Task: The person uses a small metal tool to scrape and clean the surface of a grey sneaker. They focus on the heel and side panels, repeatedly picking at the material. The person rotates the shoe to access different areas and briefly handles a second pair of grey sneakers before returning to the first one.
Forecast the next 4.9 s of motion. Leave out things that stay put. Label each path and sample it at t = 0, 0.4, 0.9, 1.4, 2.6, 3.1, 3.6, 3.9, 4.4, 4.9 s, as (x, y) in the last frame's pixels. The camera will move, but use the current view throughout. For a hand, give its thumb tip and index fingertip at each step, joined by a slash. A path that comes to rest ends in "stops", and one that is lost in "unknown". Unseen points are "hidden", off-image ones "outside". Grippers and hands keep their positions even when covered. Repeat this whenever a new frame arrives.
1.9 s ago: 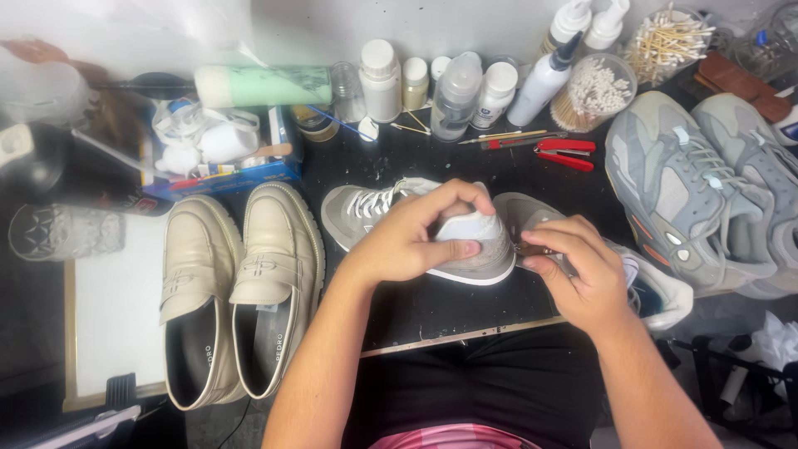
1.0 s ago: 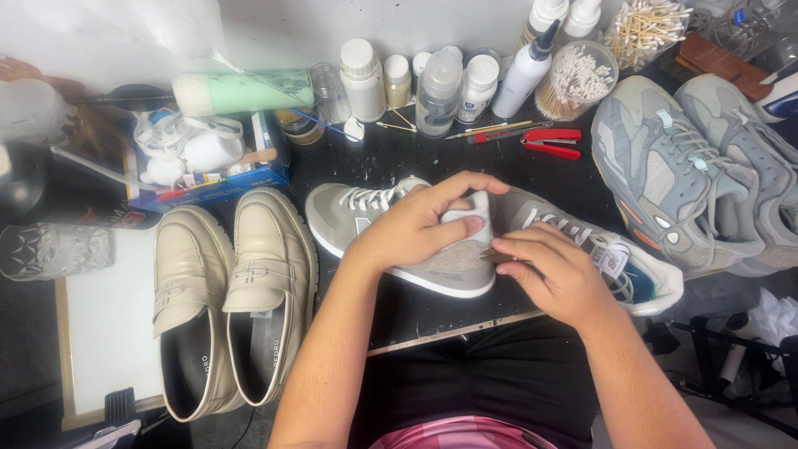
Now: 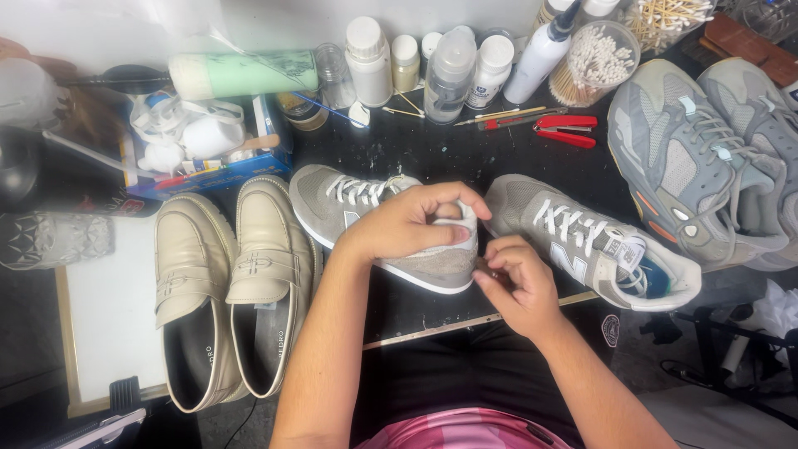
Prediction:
small metal snipping tool: (487, 267) (494, 250) (483, 258) (475, 248) (474, 244) (472, 243) (475, 242) (473, 242) (469, 245) (474, 254)
left hand: (464, 237)/(483, 218) (459, 231)/(477, 210) (457, 221)/(475, 203) (457, 216)/(476, 199) (465, 207)/(485, 192) (468, 206)/(489, 193) (472, 208)/(491, 196) (473, 210)/(491, 198) (481, 213)/(491, 196) (456, 232)/(435, 221)
right hand: (481, 276)/(494, 267) (493, 260)/(494, 251) (479, 264)/(487, 243) (463, 256)/(472, 237) (471, 253)/(479, 234) (471, 254)/(481, 234) (471, 253)/(481, 231) (476, 248)/(475, 236) (469, 258)/(473, 242) (469, 264)/(469, 242)

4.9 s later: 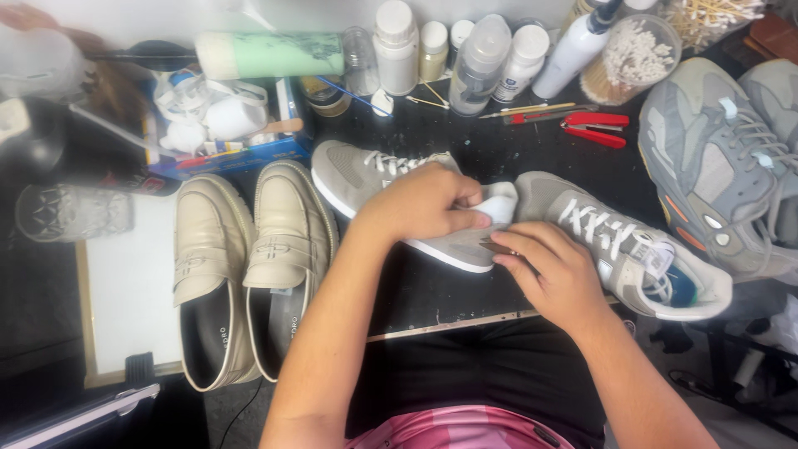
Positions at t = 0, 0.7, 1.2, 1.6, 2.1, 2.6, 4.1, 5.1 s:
grey suede sneaker with white laces: (414, 206) (413, 214) (414, 214) (414, 213) (415, 214) (417, 212) (410, 218) (426, 242)
small metal snipping tool: (504, 249) (501, 237) (502, 235) (493, 232) (490, 232) (480, 231) hidden (539, 213)
left hand: (486, 225)/(464, 213) (495, 208)/(495, 207) (494, 208)/(497, 206) (496, 207)/(497, 206) (495, 206)/(496, 207) (496, 205)/(494, 207) (496, 258)/(494, 224) (464, 284)/(455, 247)
right hand: (498, 259)/(499, 237) (496, 248)/(497, 228) (499, 243)/(500, 226) (495, 240)/(495, 227) (493, 242)/(493, 225) (485, 242)/(482, 227) (581, 223)/(559, 203) (505, 228)/(509, 188)

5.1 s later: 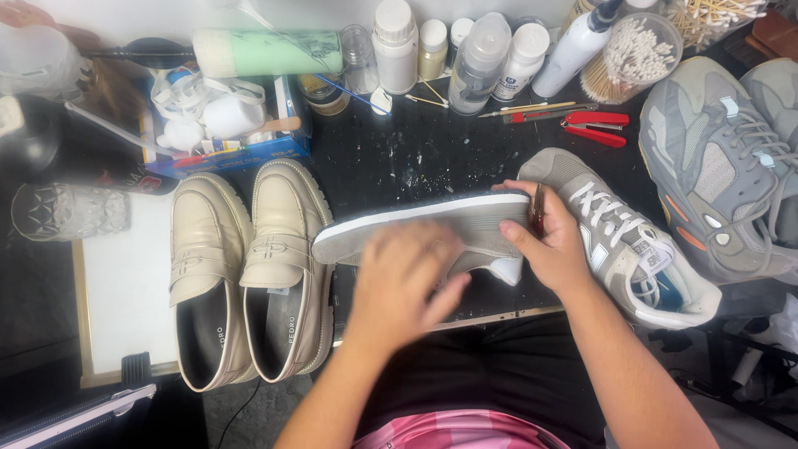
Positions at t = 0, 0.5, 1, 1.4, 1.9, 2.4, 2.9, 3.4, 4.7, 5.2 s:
grey suede sneaker with white laces: (424, 239) (431, 237) (448, 227) (458, 230) (453, 238) (435, 249) (465, 242) (470, 227) (440, 236) (443, 226)
grey suede sneaker with white laces: (617, 237) (617, 237) (634, 229) (640, 205) (631, 226) (632, 214) stops
small metal snipping tool: (537, 212) (628, 270) (717, 326) (694, 309) (662, 285) (627, 259) (538, 239) (534, 235) hidden hidden
left hand: (462, 282)/(453, 245) (451, 281)/(423, 195) (472, 282)/(466, 188) (477, 282)/(470, 198) (453, 281)/(445, 205) (434, 295)/(403, 221) (475, 291)/(476, 195) (484, 282)/(473, 222) (470, 255)/(410, 178) (471, 259)/(420, 199)
right hand: (503, 227)/(508, 187) (582, 272)/(596, 242) (668, 311)/(691, 297) (733, 274)/(724, 279) (706, 280)/(735, 275) (607, 263)/(636, 227) (531, 245)/(541, 230) (529, 251)/(540, 232) (405, 182)/(407, 134) (325, 140)/(308, 93)

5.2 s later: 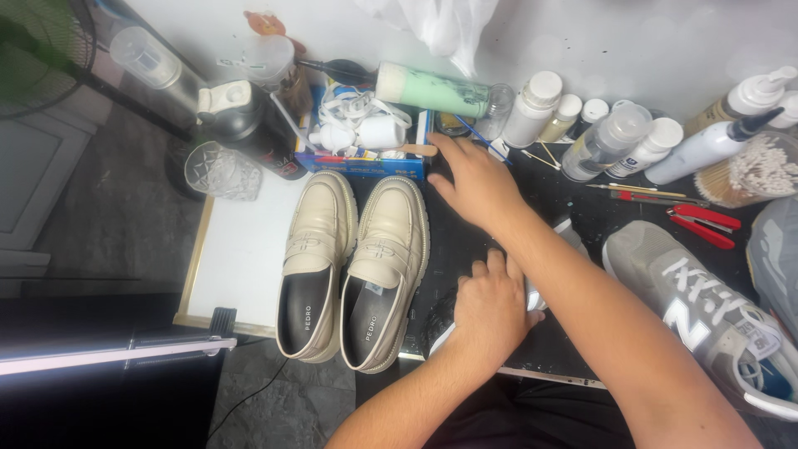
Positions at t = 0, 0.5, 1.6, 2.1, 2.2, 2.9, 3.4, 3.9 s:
grey suede sneaker with white laces: (517, 284) (514, 285) (536, 281) (536, 285) (537, 287) (550, 274) stops
small metal snipping tool: hidden hidden (600, 319) (670, 351) (705, 344) (605, 285) (594, 288) (592, 286)
left hand: (537, 323)/(502, 254) (536, 322)/(504, 233) (529, 325)/(522, 239) (526, 330)/(523, 239) (526, 331)/(528, 241) (558, 307)/(532, 234) stops
right hand: (434, 182)/(434, 140) (429, 153)/(424, 135) (593, 336)/(606, 321) (678, 376)/(678, 349) (691, 363)/(702, 329) (602, 300)/(603, 273) (591, 299)/(594, 280) (588, 296)/(593, 279)

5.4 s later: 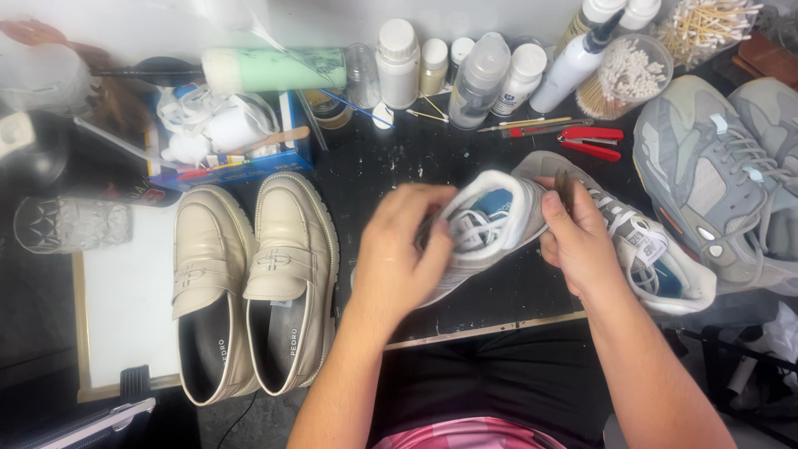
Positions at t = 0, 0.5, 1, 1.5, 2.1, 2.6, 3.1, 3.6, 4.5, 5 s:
grey suede sneaker with white laces: (461, 237) (453, 237) (420, 239) (414, 242) stops
small metal snipping tool: (565, 193) (567, 214) (519, 240) (512, 250) stops
left hand: (447, 238)/(451, 200) (510, 201)/(504, 204) (504, 223)/(500, 216) (491, 236)/(497, 228) stops
right hand: (553, 195)/(538, 187) (573, 225)/(557, 201) (522, 256)/(518, 227) (517, 264)/(512, 241) (514, 265)/(512, 246) (512, 265)/(512, 246) (510, 261)/(507, 243) (508, 261)/(504, 243) (514, 255)/(506, 238) (519, 257)/(504, 240)

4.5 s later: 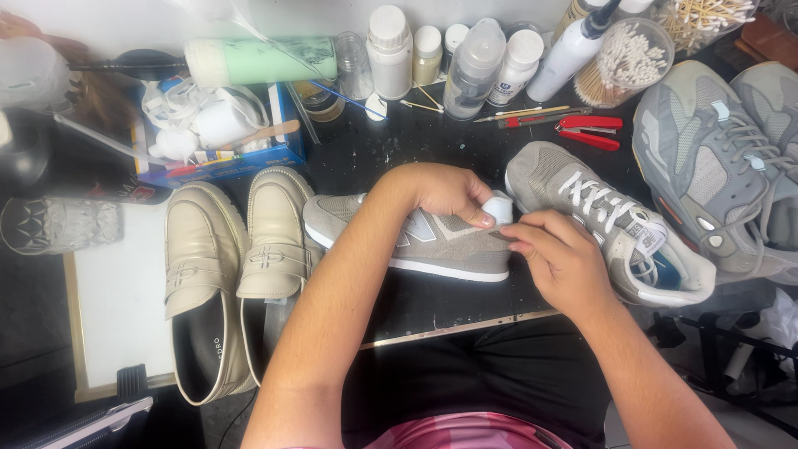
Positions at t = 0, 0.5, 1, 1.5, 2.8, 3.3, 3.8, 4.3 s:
right hand: (513, 246)/(505, 229) (518, 249)/(503, 231) (510, 255)/(502, 229) (507, 256)/(502, 230) (505, 258)/(491, 235) stops

